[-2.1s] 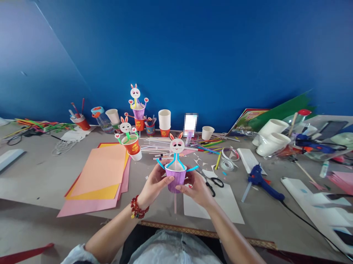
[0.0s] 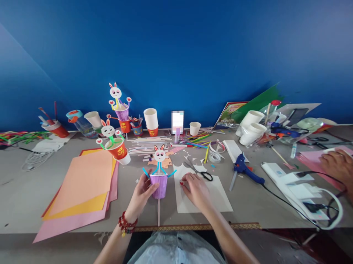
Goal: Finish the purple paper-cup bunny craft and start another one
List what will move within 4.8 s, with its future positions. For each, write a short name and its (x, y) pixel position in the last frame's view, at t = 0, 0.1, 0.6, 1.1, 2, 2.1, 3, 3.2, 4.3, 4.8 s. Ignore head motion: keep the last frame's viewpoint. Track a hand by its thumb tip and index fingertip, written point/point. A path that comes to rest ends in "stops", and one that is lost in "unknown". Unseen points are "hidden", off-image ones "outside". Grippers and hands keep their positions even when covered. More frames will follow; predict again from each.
purple and white glue stick: (177, 136) (177, 136) (177, 136) (177, 136) (177, 136) (177, 136) (178, 131) (187, 142) (206, 184) (205, 185)
purple glue stick cap: (178, 131) (178, 131) (178, 131) (178, 131) (178, 131) (178, 131) (181, 125) (186, 133) hidden (180, 156)
small white paper paw with red heart: (181, 183) (182, 183) (182, 182) (182, 179) (175, 189) (176, 189) (171, 188) (172, 189) (186, 196) (186, 196)
left hand: (156, 182)/(153, 169) (155, 181)/(151, 169) (154, 181)/(148, 169) (154, 182)/(148, 170) (173, 192)/(177, 187) (174, 193)/(177, 187) (171, 192)/(174, 189) (181, 200)/(181, 197) (181, 158)/(183, 154) (201, 181)/(199, 169)
right hand: (186, 184)/(183, 183) (186, 184)/(183, 184) (185, 182)/(183, 185) (185, 179)/(184, 182) (180, 190)/(179, 185) (180, 190)/(179, 185) (177, 130)/(177, 130) (186, 136)/(182, 137) (204, 184)/(205, 177) (205, 183)/(200, 177)

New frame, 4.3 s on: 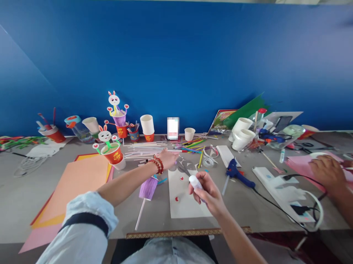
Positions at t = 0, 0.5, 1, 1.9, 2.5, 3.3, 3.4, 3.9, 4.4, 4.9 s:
purple and white glue stick: (197, 186) (196, 188) (190, 194) (207, 191) (201, 192) (201, 192) (200, 192) (198, 206) (189, 207) (192, 204)
small white paper paw with red heart: (177, 199) (177, 199) hidden hidden hidden hidden hidden (173, 191) (173, 189) (175, 188)
left hand: (175, 162)/(178, 158) (191, 183)/(190, 172) (192, 198)/(190, 187) (178, 203)/(177, 200) (178, 202)/(179, 201) (174, 202)/(177, 203) (172, 201)/(176, 202) (167, 195)/(169, 183) (168, 196)/(170, 186) (167, 206)/(164, 183)
right hand: (195, 186)/(196, 180) (196, 185)/(192, 180) (197, 179)/(185, 191) (205, 193)/(204, 186) (201, 194)/(200, 189) (200, 192)/(200, 189) (199, 192)/(199, 189) (191, 204)/(190, 195) (184, 204)/(182, 194) (187, 202)/(186, 193)

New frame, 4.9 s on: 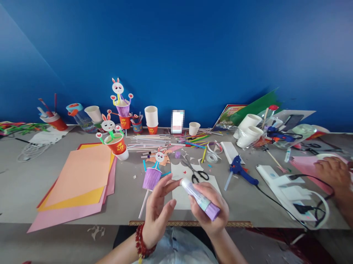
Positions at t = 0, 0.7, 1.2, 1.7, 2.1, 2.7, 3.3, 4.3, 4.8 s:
purple and white glue stick: (200, 199) (195, 197) (194, 195) (193, 195) (189, 194) (185, 196) (186, 193) (186, 178) (185, 177)
small white paper paw with red heart: (181, 182) (178, 180) (177, 180) (176, 180) (174, 180) (174, 179) (171, 180) (163, 181) (160, 192)
left hand: (172, 199)/(170, 176) (167, 201)/(165, 173) (167, 191)/(166, 171) (166, 188)/(166, 172) (169, 183)/(168, 174) (169, 182)/(166, 172) (167, 180)/(163, 170) (158, 179)/(156, 169) (161, 188)/(168, 170)
right hand: (193, 196)/(194, 187) (189, 191)/(189, 185) (188, 190)/(187, 184) (187, 190)/(186, 184) (182, 191)/(182, 185) (179, 191)/(177, 185) (181, 189)/(180, 183) (185, 181)/(188, 166) (179, 190)/(176, 191)

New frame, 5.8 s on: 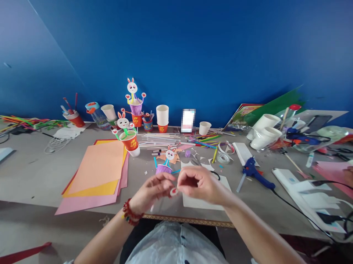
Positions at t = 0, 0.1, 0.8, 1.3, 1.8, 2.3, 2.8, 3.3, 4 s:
small white paper paw with red heart: (174, 191) (178, 171) (160, 157) (154, 156) (153, 156) (154, 155) (155, 156) stops
left hand: (167, 182)/(171, 178) (156, 167)/(158, 168) (155, 160)/(154, 159) (152, 155)/(151, 157) (152, 155)/(151, 158) (154, 156)/(153, 157) (157, 159)/(156, 160) (158, 159)/(156, 159) (156, 157)/(155, 161)
right hand: (179, 186)/(181, 188) (181, 170)/(183, 172) (161, 155)/(160, 154) (155, 155)/(154, 154) (153, 156)/(156, 154) (155, 155)/(157, 154) (155, 156)/(157, 154) (154, 156)/(157, 155) (153, 152)/(155, 152)

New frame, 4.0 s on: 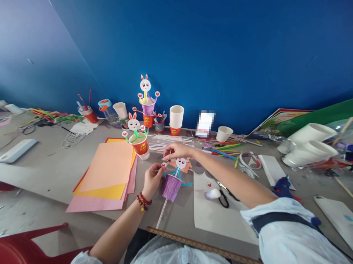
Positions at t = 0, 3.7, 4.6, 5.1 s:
purple paper-cup bunny with blue straw arms: (172, 188) (205, 225) (206, 223) (214, 238)
small white paper paw with red heart: (164, 166) (188, 235) stops
left hand: (166, 165)/(165, 169) (185, 236)/(197, 230) (187, 233)/(196, 229) (189, 233)/(197, 233)
right hand: (164, 160)/(165, 159) (197, 226)/(195, 198) (196, 223)/(195, 198) unknown

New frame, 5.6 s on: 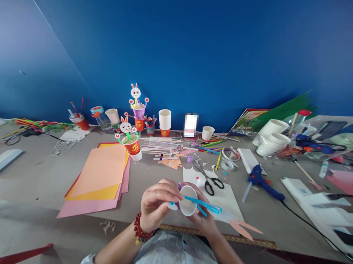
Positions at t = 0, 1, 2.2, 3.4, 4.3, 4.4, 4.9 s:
purple paper-cup bunny with blue straw arms: (188, 199) (176, 193) (159, 172) (167, 174) stops
small white paper paw with red heart: (173, 206) (156, 186) (156, 180) (177, 194) (185, 197) (185, 196) (192, 193)
left hand: (171, 206)/(178, 202) (155, 186)/(159, 183) (154, 180)/(157, 181) (172, 192)/(178, 190) (180, 196)/(185, 197) (180, 196)/(184, 196) (185, 194)/(191, 196)

